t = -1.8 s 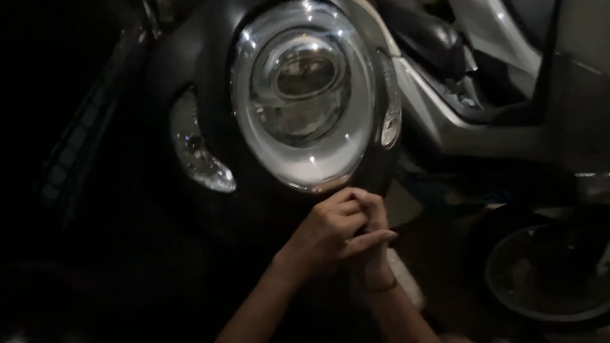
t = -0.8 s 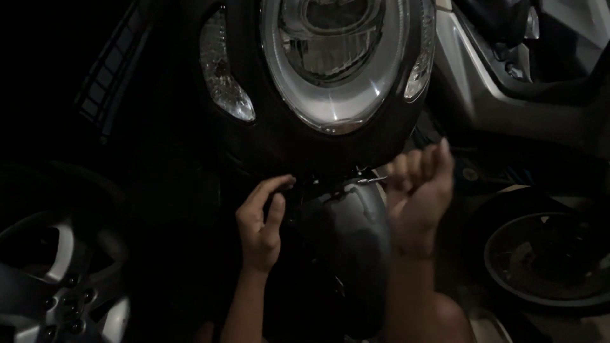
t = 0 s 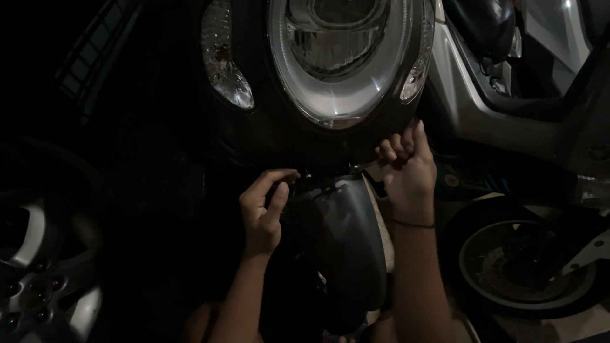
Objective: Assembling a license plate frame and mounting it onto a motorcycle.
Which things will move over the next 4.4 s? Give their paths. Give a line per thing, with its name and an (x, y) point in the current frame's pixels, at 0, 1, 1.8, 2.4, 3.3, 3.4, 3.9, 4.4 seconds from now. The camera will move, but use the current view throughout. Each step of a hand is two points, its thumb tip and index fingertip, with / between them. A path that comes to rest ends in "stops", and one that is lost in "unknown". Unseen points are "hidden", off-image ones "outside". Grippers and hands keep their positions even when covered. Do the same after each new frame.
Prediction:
small silver wrench: (368, 166) (356, 146) (350, 186) (315, 240) (398, 202) (395, 204) (304, 191) (301, 189)
dark gray scooter front fender and wheel: (338, 246) (338, 246) (338, 246) (338, 246) (349, 234) (349, 239) stops
left hand: (286, 183)/(294, 170) (291, 181)/(295, 169) (269, 222)/(267, 211) (325, 248)/(329, 244) (360, 243)/(356, 219) (344, 231)/(342, 217) (294, 219)/(285, 211) (279, 216)/(263, 204)
right hand: (421, 123)/(411, 149) (339, 141)/(347, 156) (404, 166)/(382, 179) (336, 253)/(330, 241) (400, 209)/(394, 213) (390, 213)/(379, 215) (300, 206)/(290, 203) (296, 199)/(280, 193)

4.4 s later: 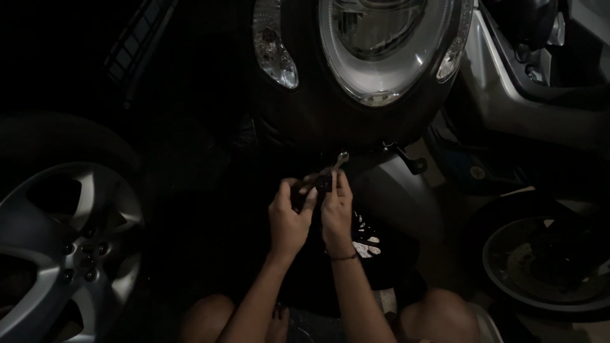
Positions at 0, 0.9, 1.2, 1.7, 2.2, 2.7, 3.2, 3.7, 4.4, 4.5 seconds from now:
left hand: (316, 191)/(301, 180) (313, 182)/(307, 177) (314, 181)/(305, 175) (313, 182)/(307, 175) (311, 184)/(306, 182) (322, 192)/(317, 193) (321, 196)/(315, 208) (317, 187)/(314, 194) (331, 183)/(324, 170) (334, 180)/(326, 165)
right hand: (333, 174)/(318, 169) (330, 175)/(318, 171) (330, 176)/(317, 173) (330, 172)/(315, 172) (327, 175)/(316, 176) (335, 175)/(326, 175) (334, 178)/(331, 174) (336, 169)/(322, 167) (338, 169)/(330, 179) (340, 169)/(335, 181)

